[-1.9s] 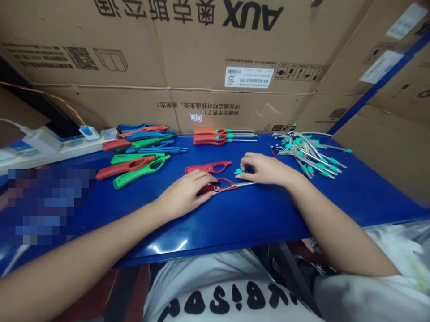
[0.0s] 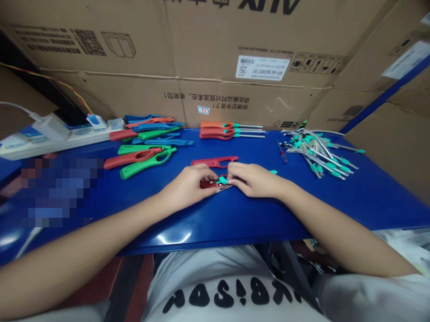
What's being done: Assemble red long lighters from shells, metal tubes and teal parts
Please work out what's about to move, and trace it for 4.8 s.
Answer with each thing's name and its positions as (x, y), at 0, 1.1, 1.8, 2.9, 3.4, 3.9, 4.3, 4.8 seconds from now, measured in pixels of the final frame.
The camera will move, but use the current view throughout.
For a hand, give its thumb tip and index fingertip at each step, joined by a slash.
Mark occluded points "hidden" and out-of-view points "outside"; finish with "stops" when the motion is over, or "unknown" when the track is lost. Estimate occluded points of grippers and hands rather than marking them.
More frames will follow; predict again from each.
red lighter body with metal tube: (216, 186) (216, 184) (219, 184) (226, 178) stops
teal plastic trigger: (223, 180) (223, 181) (222, 182) (232, 176) (231, 176) stops
left hand: (220, 189)/(219, 182) (219, 189)/(219, 179) (218, 181)/(218, 182) (214, 184)/(224, 175) (214, 183)/(224, 178) stops
right hand: (230, 182)/(232, 184) (230, 186)/(227, 179) (242, 184)/(242, 182) (303, 141)/(302, 140) (297, 155)/(300, 151) (297, 155)/(299, 148) (292, 153)/(295, 146) (293, 147)/(299, 147)

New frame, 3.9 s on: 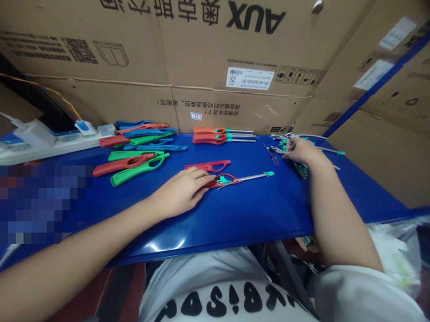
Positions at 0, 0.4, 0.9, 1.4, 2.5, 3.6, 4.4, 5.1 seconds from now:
red lighter body with metal tube: (218, 182) (218, 183) (216, 182) (217, 182) (209, 182) (216, 183) stops
small metal lighter part: hidden hidden (281, 149) (256, 143) (207, 168) (209, 175) stops
left hand: (207, 187)/(218, 180) (206, 187)/(217, 180) (205, 186)/(215, 179) (209, 182)/(218, 173) (208, 169)/(212, 172) (213, 178)/(213, 177) (215, 179)/(215, 177) (216, 179)/(218, 179)
right hand: (285, 158)/(287, 152) (281, 156)/(283, 150) (281, 151)/(286, 150) (254, 137)/(258, 138) (221, 185)/(219, 185) (221, 173)/(221, 176) (219, 174)/(219, 177) (216, 175)/(220, 177)

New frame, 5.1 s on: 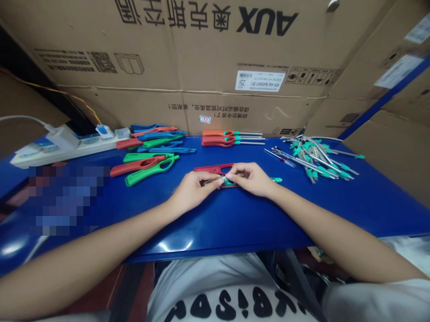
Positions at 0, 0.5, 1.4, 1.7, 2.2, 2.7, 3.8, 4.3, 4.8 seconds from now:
left hand: (225, 182)/(226, 182) (225, 182)/(227, 179) (225, 183)/(225, 178) (224, 181)/(222, 174) (220, 187)/(218, 181) (219, 188)/(222, 185) stops
right hand: (224, 178)/(228, 180) (226, 176)/(231, 179) (225, 175)/(230, 180) (227, 169)/(230, 178) (231, 163)/(232, 173) (226, 177)/(226, 175) (223, 183)/(224, 179) (225, 182)/(225, 180) (229, 190)/(224, 186)

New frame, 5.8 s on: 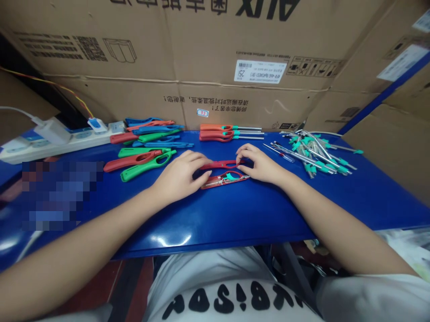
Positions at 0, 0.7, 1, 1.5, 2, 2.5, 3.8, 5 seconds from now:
red lighter body with metal tube: (222, 182) (224, 181) (224, 181) (224, 181) (224, 181) (223, 180) (226, 163) (219, 168)
red lighter cover shell: (219, 165) (222, 171) (222, 172) (222, 175) (222, 178) (222, 178) (226, 161) (218, 166)
teal plastic trigger: (230, 177) hidden hidden hidden (230, 176) (229, 175) hidden (228, 165)
left hand: (211, 173)/(215, 165) (213, 181)/(214, 171) (213, 180)/(213, 173) (211, 185)/(211, 178) (208, 188)/(209, 181) (207, 187)/(208, 181) (209, 168)/(209, 161) (216, 176)/(216, 164)
right hand: (238, 166)/(237, 165) (238, 173)/(234, 162) (240, 178)/(233, 164) (239, 180)/(232, 169) (237, 183)/(233, 173) (236, 182)/(232, 174) (243, 166)/(246, 163) (229, 175)/(224, 158)

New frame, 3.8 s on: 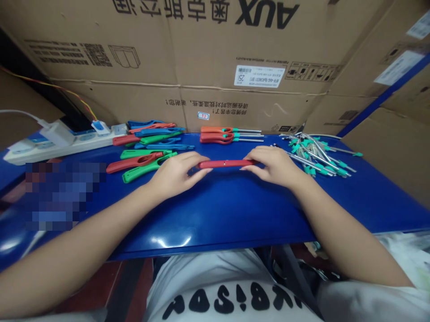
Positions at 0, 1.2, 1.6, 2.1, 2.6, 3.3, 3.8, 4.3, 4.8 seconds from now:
red lighter body with metal tube: (226, 165) (219, 169) (220, 172) (222, 169) (218, 178) (210, 169) (216, 177) stops
red lighter cover shell: (226, 163) (218, 167) (220, 171) (222, 168) (218, 177) (210, 168) (216, 176) (218, 169) (216, 173)
teal plastic trigger: hidden (228, 166) hidden hidden hidden hidden hidden (224, 171) (222, 175)
left hand: (210, 169)/(210, 162) (216, 177)/(217, 165) (217, 181)/(221, 170) (212, 178)/(216, 168) (217, 183)/(218, 178) (208, 175)/(208, 170) (216, 183)/(217, 176) (213, 178)/(213, 176) (211, 180)/(207, 182)
right hand: (242, 167)/(246, 164) (229, 176)/(224, 159) (236, 170)/(228, 168) (240, 166)/(239, 168) (231, 174)/(233, 175) (250, 160)/(248, 160) (228, 176)/(227, 174) (238, 171)/(236, 170) (235, 174)/(233, 175)

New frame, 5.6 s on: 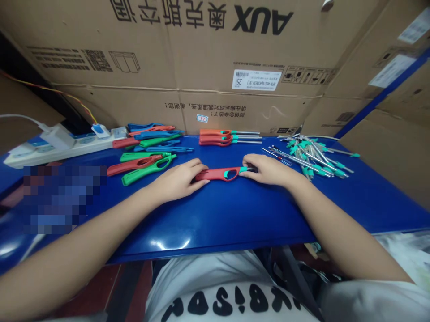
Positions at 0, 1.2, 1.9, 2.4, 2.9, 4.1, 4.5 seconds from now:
red lighter body with metal tube: (220, 175) (213, 168) (213, 168) (223, 178) (226, 180) stops
red lighter cover shell: (219, 174) (212, 167) (212, 167) (221, 176) (225, 179) stops
teal plastic trigger: (226, 174) (220, 168) (220, 168) (232, 175) (235, 178) stops
small screwdriver with red and clear handle: (282, 160) (204, 185) (202, 184) (227, 148) (235, 151) (232, 155) (237, 162)
left hand: (208, 180)/(209, 172) (194, 175)/(199, 163) (195, 175)/(199, 164) (208, 187)/(211, 175) (216, 172)/(215, 168) (212, 175)/(215, 175) (226, 191)/(227, 190)
right hand: (240, 174)/(245, 171) (209, 183)/(207, 183) (207, 184)/(204, 183) (235, 131)/(232, 144) (248, 133)/(239, 147) (239, 142)/(235, 151) (234, 154)/(241, 141)

